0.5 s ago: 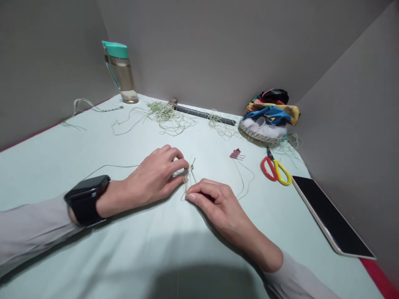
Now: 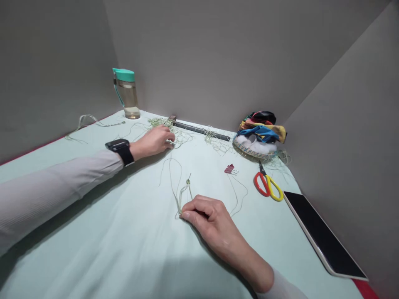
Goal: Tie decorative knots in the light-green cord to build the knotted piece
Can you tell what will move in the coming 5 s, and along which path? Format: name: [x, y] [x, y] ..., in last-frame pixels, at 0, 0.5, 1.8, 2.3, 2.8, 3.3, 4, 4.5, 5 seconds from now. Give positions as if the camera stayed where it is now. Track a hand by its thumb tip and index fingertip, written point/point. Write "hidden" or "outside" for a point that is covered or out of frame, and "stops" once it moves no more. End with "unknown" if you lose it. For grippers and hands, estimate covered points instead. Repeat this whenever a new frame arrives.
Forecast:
left hand: [177, 145]/[178, 139] [175, 217]/[170, 213] [150, 185]/[137, 197] [139, 158]/[136, 165] [147, 142]/[143, 138] [165, 138]/[163, 132] [168, 136]/[166, 131] [134, 128]/[130, 125] unknown
right hand: [183, 211]/[178, 222] [185, 209]/[180, 219] [185, 214]/[183, 226] [186, 217]/[189, 230] [186, 218]/[189, 231] [187, 219]/[191, 233] [186, 221]/[189, 234] [184, 219]/[184, 232] [183, 218]/[182, 230]

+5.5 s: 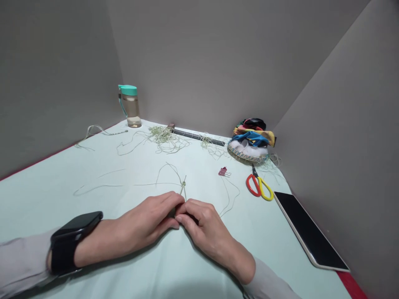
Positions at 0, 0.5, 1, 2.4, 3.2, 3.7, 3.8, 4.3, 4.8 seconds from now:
left hand: [180, 219]/[176, 219] [174, 211]/[169, 226] [170, 214]/[167, 235] [178, 211]/[179, 224] [176, 217]/[175, 231] [178, 209]/[171, 218] [178, 208]/[172, 217] [180, 209]/[172, 218] [181, 210]/[173, 219]
right hand: [178, 215]/[178, 226] [186, 209]/[178, 209] [205, 178]/[208, 176] [185, 229]/[180, 236] [191, 204]/[197, 206] [189, 214]/[182, 213] [180, 218]/[177, 215] [184, 208]/[178, 214] [183, 208]/[180, 214]

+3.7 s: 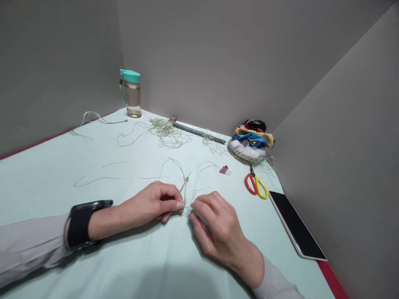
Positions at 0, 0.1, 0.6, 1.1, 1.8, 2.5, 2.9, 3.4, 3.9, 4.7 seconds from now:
left hand: [185, 205]/[177, 213] [186, 204]/[178, 212] [187, 205]/[179, 213] [189, 206]/[180, 214] [190, 204]/[183, 214] [190, 203]/[187, 206] [190, 206]/[185, 214] [191, 204]/[184, 213] [189, 209]/[179, 215] [190, 206]/[179, 215]
right hand: [196, 210]/[190, 209] [187, 213]/[184, 210] [191, 204]/[184, 209] [190, 204]/[186, 209] [192, 203]/[190, 209] [193, 204]/[190, 203] [193, 203]/[190, 204] [194, 209]/[197, 210] [205, 220]/[207, 231] [188, 219]/[191, 223]

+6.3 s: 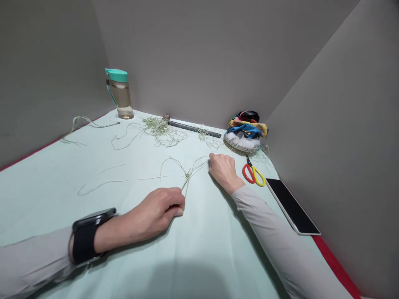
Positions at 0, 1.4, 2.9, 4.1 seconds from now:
left hand: [181, 207]/[175, 217] [178, 161]/[180, 158] [184, 166]/[184, 173] [187, 169]/[185, 176]

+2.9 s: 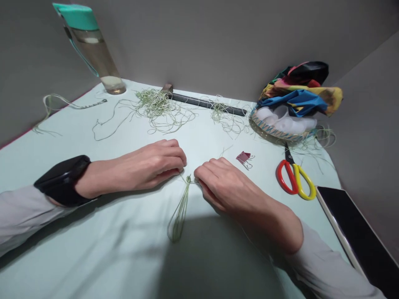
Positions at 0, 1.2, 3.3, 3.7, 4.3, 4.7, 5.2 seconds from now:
light-green knotted cord piece: [188, 183] [188, 184] hidden [188, 201] [189, 187] [190, 184] [192, 184]
right hand: [203, 180]/[199, 188] [197, 185]/[202, 192] unknown

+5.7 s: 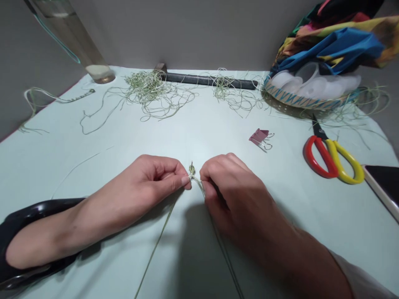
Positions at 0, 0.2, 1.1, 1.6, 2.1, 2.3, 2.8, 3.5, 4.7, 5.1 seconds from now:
left hand: [193, 180]/[183, 196] [189, 180]/[180, 194] [193, 180]/[177, 194] [184, 188]/[169, 195] [185, 190]/[167, 202] [186, 187]/[166, 202] [189, 184]/[166, 201] [199, 177]/[187, 193] unknown
right hand: [209, 178]/[202, 190] [210, 176]/[203, 187] [203, 180]/[199, 189] [211, 178]/[202, 178] [212, 183]/[200, 181] [211, 186]/[199, 185] [215, 191]/[203, 191] [213, 195]/[201, 192] [222, 195]/[204, 186] [225, 186]/[211, 189]

